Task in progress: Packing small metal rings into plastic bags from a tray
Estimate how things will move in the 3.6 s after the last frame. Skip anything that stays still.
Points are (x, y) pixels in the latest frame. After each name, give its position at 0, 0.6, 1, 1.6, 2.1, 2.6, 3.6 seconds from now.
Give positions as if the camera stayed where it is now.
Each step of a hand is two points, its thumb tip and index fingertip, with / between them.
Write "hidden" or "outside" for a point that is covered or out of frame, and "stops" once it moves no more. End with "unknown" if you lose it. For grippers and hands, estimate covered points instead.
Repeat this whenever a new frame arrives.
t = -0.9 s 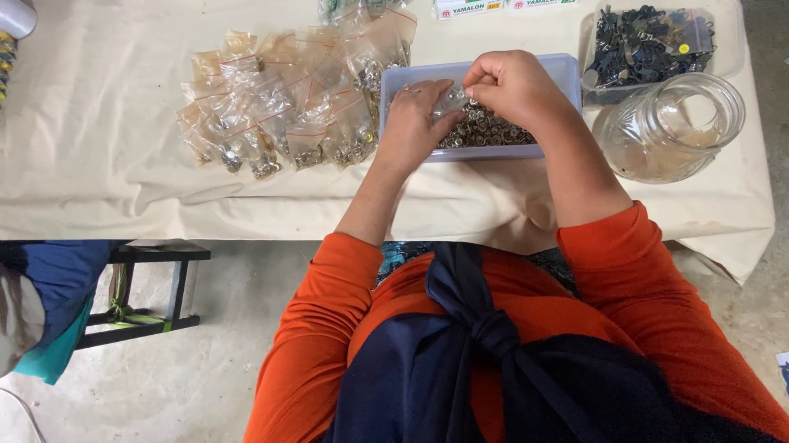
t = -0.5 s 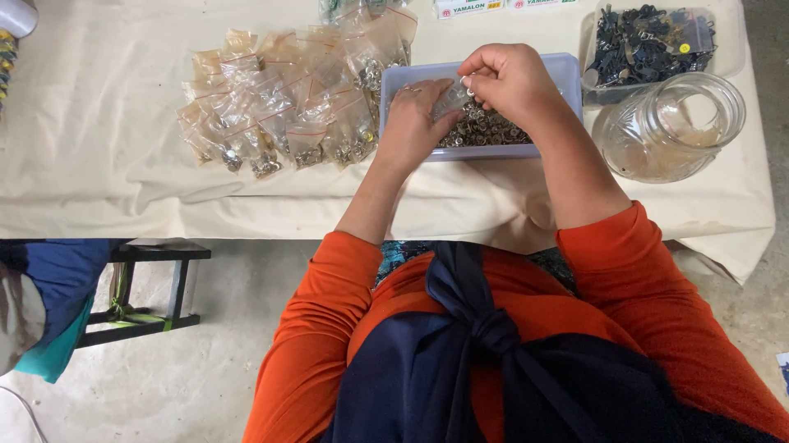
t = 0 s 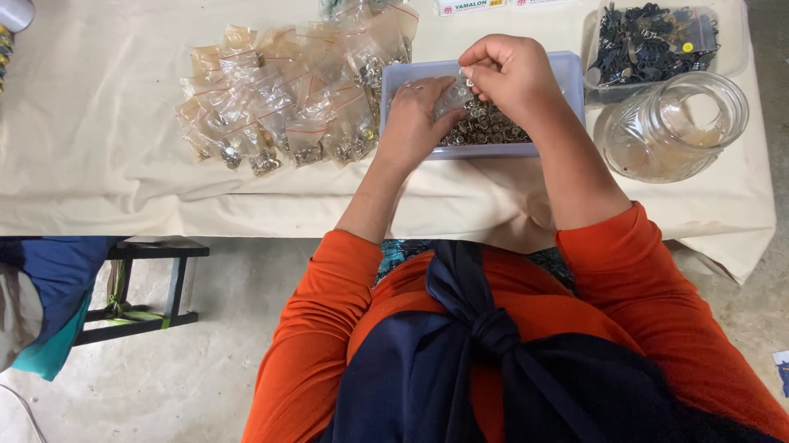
small silver metal ring: hidden hidden hidden hidden (493, 93) (468, 82) (467, 102)
right hand: (472, 70)/(461, 68) (470, 81)/(457, 76) (462, 84)/(455, 78) (469, 131)/(474, 129) (499, 88)/(490, 83) (468, 79)/(461, 74) (469, 85)/(456, 80)

